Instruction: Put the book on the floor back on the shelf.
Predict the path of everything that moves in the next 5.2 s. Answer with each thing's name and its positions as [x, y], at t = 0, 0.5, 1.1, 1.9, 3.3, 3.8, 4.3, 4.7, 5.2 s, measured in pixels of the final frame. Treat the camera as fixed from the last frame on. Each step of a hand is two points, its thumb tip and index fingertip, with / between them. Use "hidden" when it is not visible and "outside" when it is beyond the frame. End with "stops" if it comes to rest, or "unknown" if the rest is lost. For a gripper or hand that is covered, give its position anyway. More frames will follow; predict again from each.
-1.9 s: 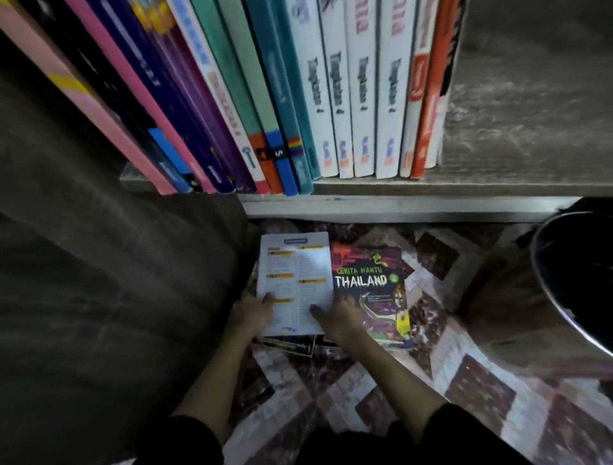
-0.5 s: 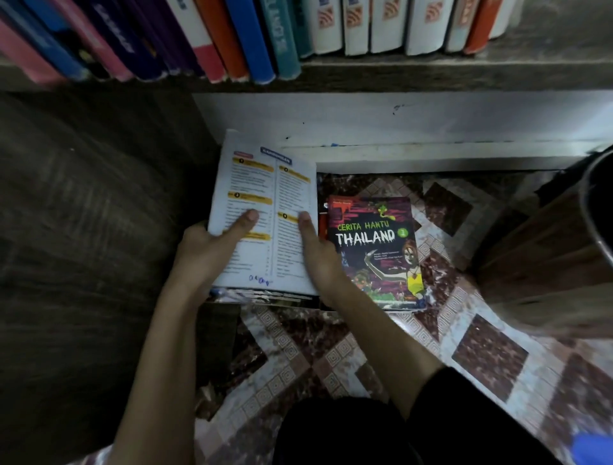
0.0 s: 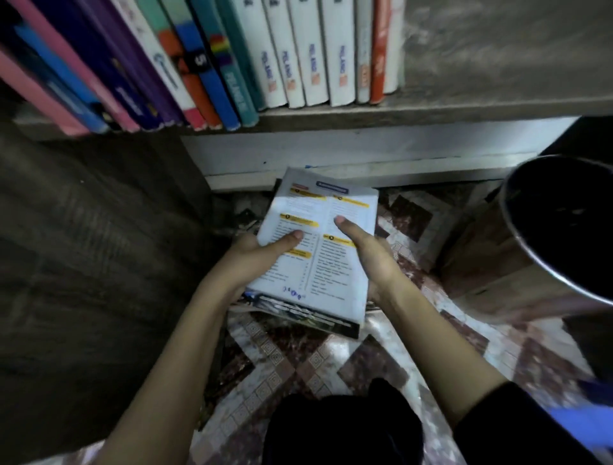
green comic book: hidden hidden hidden hidden [581, 20] outside stops
book with green-red front and collage back: [306, 324] [520, 455] outside outside outside outside outside outside outside
left hand: [302, 235]/[300, 242] outside/[574, 327] outside outside/[557, 134] outside outside outside unknown
right hand: [328, 214]/[332, 225] outside outside outside outside outside outside outside [413, 23]/outside

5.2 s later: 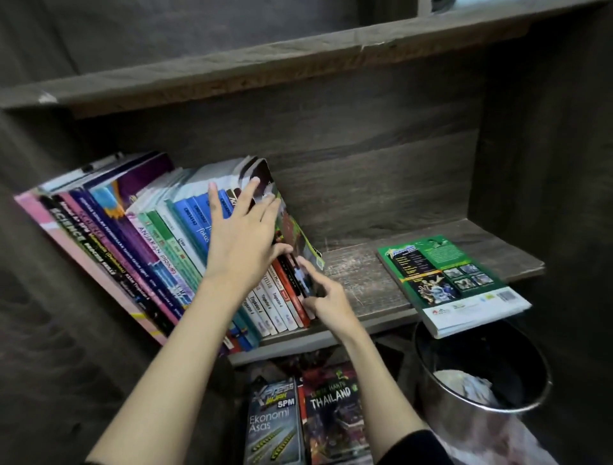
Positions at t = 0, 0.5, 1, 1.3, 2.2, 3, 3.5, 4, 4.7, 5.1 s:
green comic book: [450, 284] [450, 284] [450, 284] [450, 284] [438, 280] [375, 212] [306, 242] [305, 244] [310, 236] [319, 245]
book with green-red front and collage back: [295, 240] [279, 262] [299, 240] [306, 237] [307, 262] stops
left hand: [298, 237]/[279, 184] [292, 239]/[278, 196] [281, 237]/[266, 209] [276, 235]/[267, 214] [426, 307]/[409, 308] [318, 220]/[309, 209] [309, 228]/[268, 187] [292, 244]/[269, 203] [289, 238]/[267, 206] [340, 241]/[336, 234]
right hand: [309, 304]/[297, 259] [315, 305]/[316, 295] [316, 294]/[319, 290] [318, 293]/[320, 286] [457, 287]/[491, 274] [392, 254]/[393, 223] [323, 294]/[313, 258] [329, 316]/[317, 286] [329, 299]/[322, 278] [382, 270]/[376, 255]

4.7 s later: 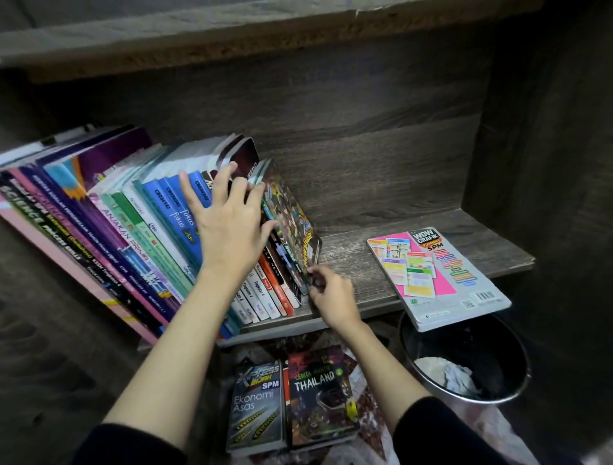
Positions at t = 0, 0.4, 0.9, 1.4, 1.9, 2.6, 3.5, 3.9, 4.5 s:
book with white contents page and pink-grey back: [436, 275] [436, 275] [430, 274] [424, 282] [411, 258] [300, 231] [295, 222] stops
green comic book: [289, 225] [293, 239] stops
left hand: [273, 224]/[250, 189] [325, 230]/[321, 222] [411, 302]/[407, 321] [399, 300]/[398, 306] [379, 280]/[380, 280] [299, 203]/[263, 151] [273, 229]/[249, 188] [273, 227]/[262, 182] [298, 372]/[296, 372]
right hand: [314, 287]/[308, 265] [369, 260]/[364, 244] [452, 287]/[486, 280] [443, 290]/[448, 298] [434, 284]/[422, 263] [312, 281]/[301, 241] [309, 285]/[307, 263] [315, 282]/[311, 264] [338, 365]/[339, 364]

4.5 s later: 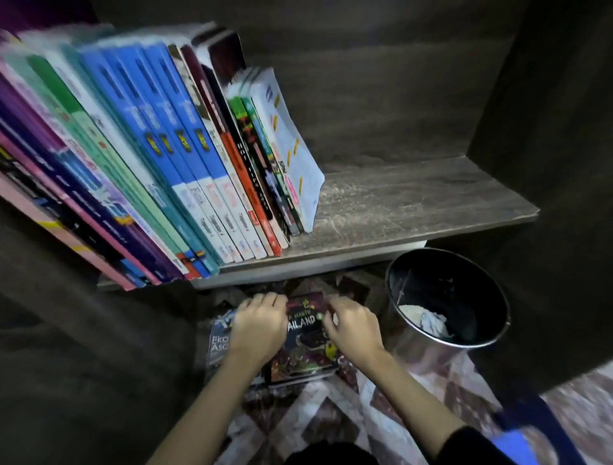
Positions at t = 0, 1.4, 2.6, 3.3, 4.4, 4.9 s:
Cerita Hantu Thailand book: [303, 337] [310, 332] outside [454, 222] [579, 71] hidden
red and black comic book: hidden [279, 325] outside [460, 280] [532, 70] hidden
blue and white book: hidden [322, 395] [385, 398] [420, 283] [439, 170] [461, 233]
left hand: [282, 316]/[280, 315] [301, 339]/[296, 361] [380, 291]/[368, 308] [387, 227]/[384, 238] [389, 205]/[420, 216] [418, 221]/[416, 235]
right hand: [325, 309]/[325, 308] [324, 340]/[326, 353] [447, 296]/[440, 308] [449, 243]/[446, 254] [468, 206]/[504, 189] [470, 252]/[480, 261]

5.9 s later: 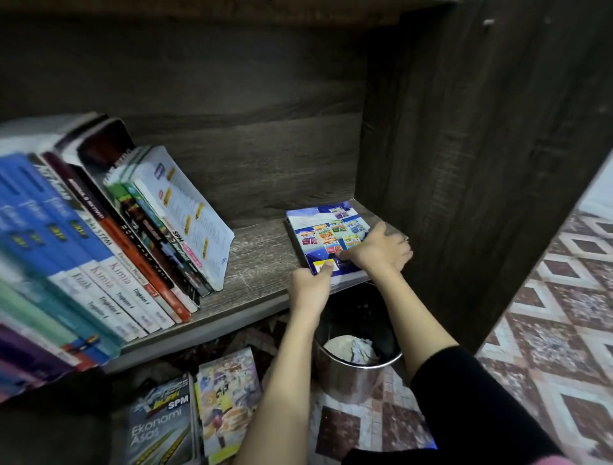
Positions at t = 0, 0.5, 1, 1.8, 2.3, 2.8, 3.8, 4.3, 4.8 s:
red and black comic book: hidden [355, 234] [355, 234] [355, 234] [355, 234] [355, 234] [355, 234] [351, 242] [330, 233]
blue and white book: [330, 238] [315, 242] [275, 126] [179, 201] [188, 205] [184, 201] [194, 236] stops
left hand: [328, 262]/[331, 281] [279, 273]/[284, 263] [181, 197]/[176, 186] [171, 222]/[139, 193] [166, 210]/[139, 187] [164, 211]/[137, 190] [324, 269]/[315, 262] [322, 271]/[322, 277] [285, 267]/[288, 258]
right hand: [337, 252]/[381, 227] [346, 250]/[338, 243] [293, 218]/[290, 175] [209, 284]/[202, 240] [225, 291]/[218, 260] [227, 283]/[223, 260] [395, 264]/[396, 258] [375, 261]/[394, 258] [354, 257]/[343, 244]

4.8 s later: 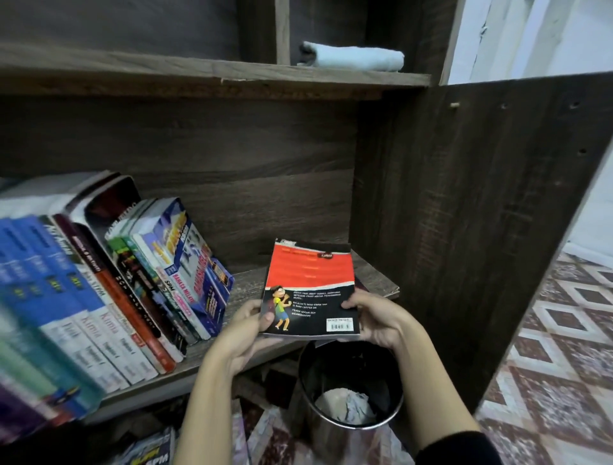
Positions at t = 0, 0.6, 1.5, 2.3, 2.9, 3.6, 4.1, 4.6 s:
Cerita Hantu Thailand book: hidden [328, 298] [328, 298] [328, 298] [328, 298] [328, 305] [296, 233] [199, 262]
red and black comic book: [310, 290] [196, 267] [194, 263] stops
left hand: [272, 317]/[276, 308] [142, 227]/[129, 193] [177, 263]/[151, 219] [177, 266]/[152, 226] [292, 314]/[284, 326] [300, 311]/[300, 316] [259, 274]/[250, 265] [186, 223]/[153, 181]
right hand: [341, 308]/[331, 295] [229, 310]/[217, 262] [218, 333]/[211, 302] [222, 320]/[213, 292] [362, 285]/[369, 289] [356, 314]/[353, 318] [323, 263]/[329, 240] [221, 302]/[217, 267]

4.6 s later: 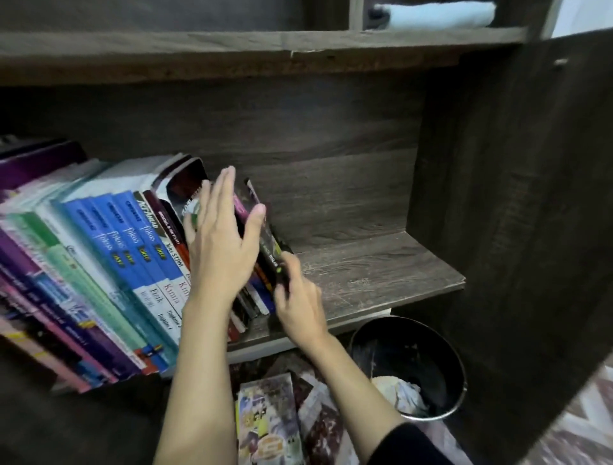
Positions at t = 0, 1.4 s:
left hand: [254, 201]/[225, 160] [244, 238]/[229, 204]
right hand: [282, 279]/[279, 246] [286, 302]/[276, 277]

